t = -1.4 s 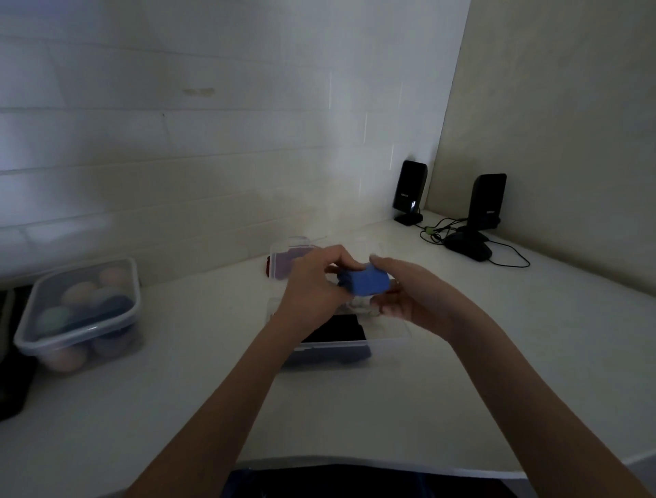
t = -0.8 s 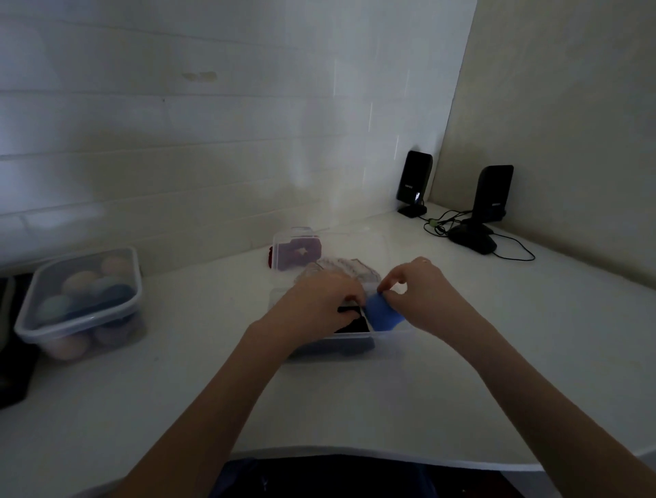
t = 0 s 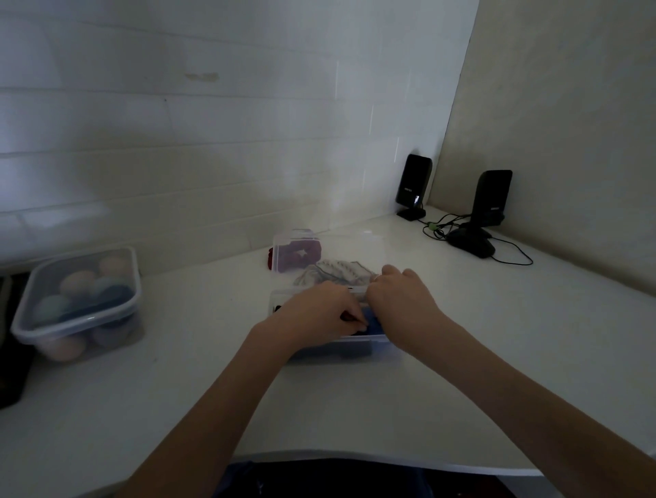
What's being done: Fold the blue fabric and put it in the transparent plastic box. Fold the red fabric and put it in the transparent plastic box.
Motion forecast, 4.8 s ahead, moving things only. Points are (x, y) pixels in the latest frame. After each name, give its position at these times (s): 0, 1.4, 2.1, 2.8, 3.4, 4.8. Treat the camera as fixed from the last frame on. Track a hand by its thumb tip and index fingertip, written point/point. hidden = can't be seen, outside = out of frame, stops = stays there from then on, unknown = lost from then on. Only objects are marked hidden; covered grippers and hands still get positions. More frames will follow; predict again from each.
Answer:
red fabric scrunchie: (295, 255) (295, 255) (295, 255) (255, 227) (332, 241) (322, 254)
left hand: (363, 325)/(370, 329) (325, 317)/(331, 317) (264, 252)/(271, 240) (247, 214)/(254, 216) (339, 225)/(343, 233) (312, 265)/(312, 231)
right hand: (379, 302)/(370, 291) (369, 323)/(356, 322) (415, 259)/(398, 252) (389, 279)/(377, 273) (332, 238)/(323, 238) (342, 260)/(327, 238)

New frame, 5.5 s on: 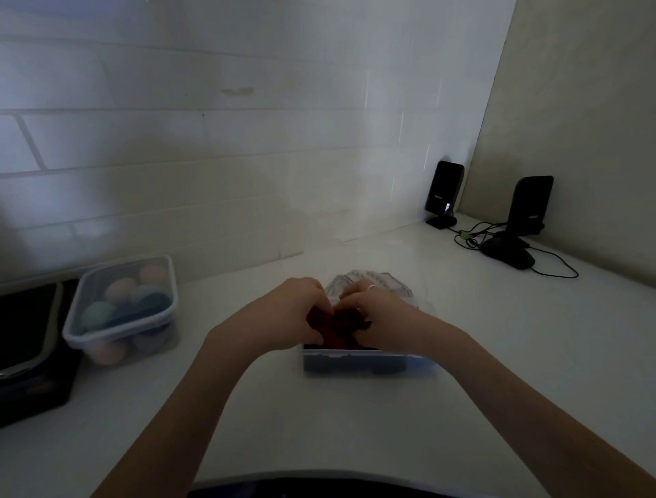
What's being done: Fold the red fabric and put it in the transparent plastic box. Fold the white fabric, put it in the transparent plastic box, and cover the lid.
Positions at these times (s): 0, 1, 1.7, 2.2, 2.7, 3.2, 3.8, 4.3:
red fabric scrunchie: (337, 328) (338, 330) (334, 342) (330, 339) (337, 337) stops
white patterned fabric scrunchie: (369, 285) (369, 285) (369, 285) (369, 285) (369, 285) (369, 285) (429, 283) (395, 271)
transparent plastic box with hinged lid: (369, 346) (369, 346) (369, 346) (369, 346) (369, 346) (362, 339) (365, 331) (381, 340)
left hand: (326, 336)/(337, 315) (337, 364)/(321, 332) (335, 366)/(320, 334) (332, 349)/(320, 322) (314, 283)/(302, 280) (301, 293)/(307, 282) (303, 290)/(302, 279) (376, 275)/(379, 259)
right hand: (352, 327)/(328, 312) (334, 348)/(327, 324) (333, 338)/(322, 313) (329, 346)/(332, 337) (372, 281)/(361, 281) (404, 304)/(397, 283) (419, 275)/(430, 288) (393, 233)/(390, 245)

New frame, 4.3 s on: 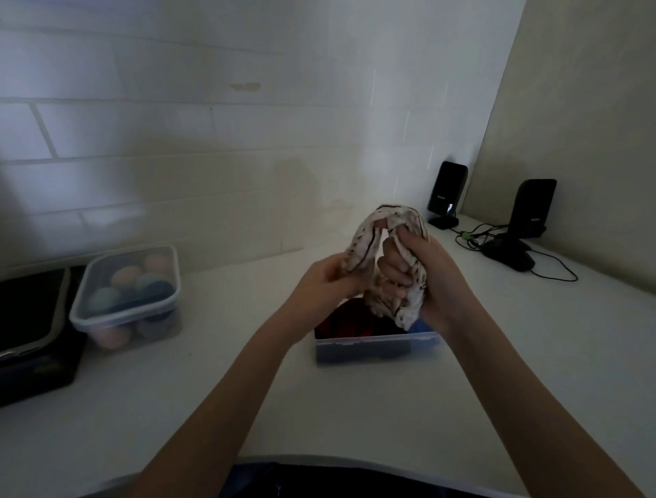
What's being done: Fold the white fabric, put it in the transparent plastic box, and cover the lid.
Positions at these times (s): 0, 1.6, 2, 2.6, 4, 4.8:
white patterned fabric scrunchie: (390, 262) (385, 275) (384, 273) (394, 280) (390, 323) (401, 323)
left hand: (374, 270)/(378, 255) (381, 282)/(380, 242) (367, 276)/(363, 220) (369, 276)/(371, 262) (362, 322)/(372, 302) (396, 350)/(388, 314)

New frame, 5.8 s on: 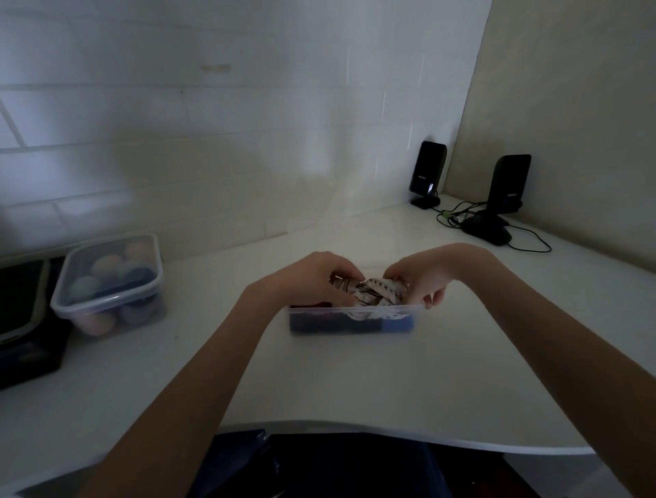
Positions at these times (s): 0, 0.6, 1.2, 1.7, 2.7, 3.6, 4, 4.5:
white patterned fabric scrunchie: (375, 295) (356, 296) (354, 299) (363, 289) stops
left hand: (356, 302)/(362, 281) (329, 293)/(326, 274) (328, 301)/(323, 289) (317, 266)/(318, 232) (280, 240)/(298, 243) (307, 280)/(306, 262) (305, 275)/(309, 270) (302, 270)/(298, 263)
right hand: (406, 304)/(389, 295) (354, 304)/(343, 286) (352, 306)/(344, 287) (375, 283)/(364, 260) (404, 240)/(395, 244) (401, 283)/(396, 251) (399, 279)/(393, 254) (397, 268)/(392, 253)

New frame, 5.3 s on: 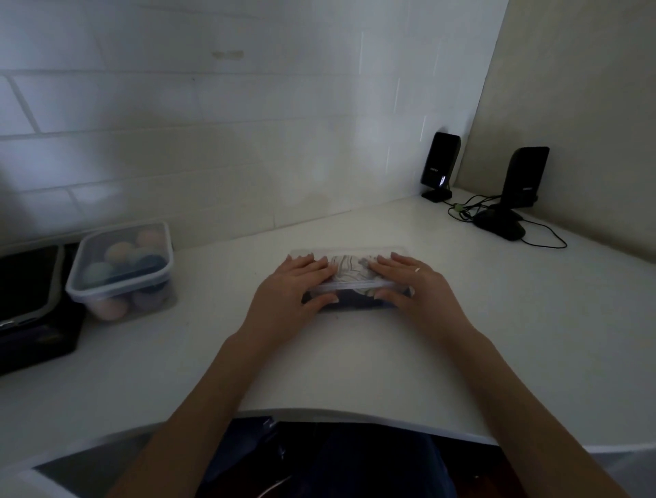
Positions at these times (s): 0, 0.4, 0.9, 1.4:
transparent plastic box with hinged lid: (352, 280) (323, 269) (245, 249) (226, 236)
left hand: (338, 294)/(333, 261) (309, 289)/(318, 271) (243, 260)/(243, 255) (224, 250)/(220, 240)
right hand: (374, 293)/(371, 260) (357, 282)/(340, 256) (279, 246)/(261, 230) (250, 237)/(242, 221)

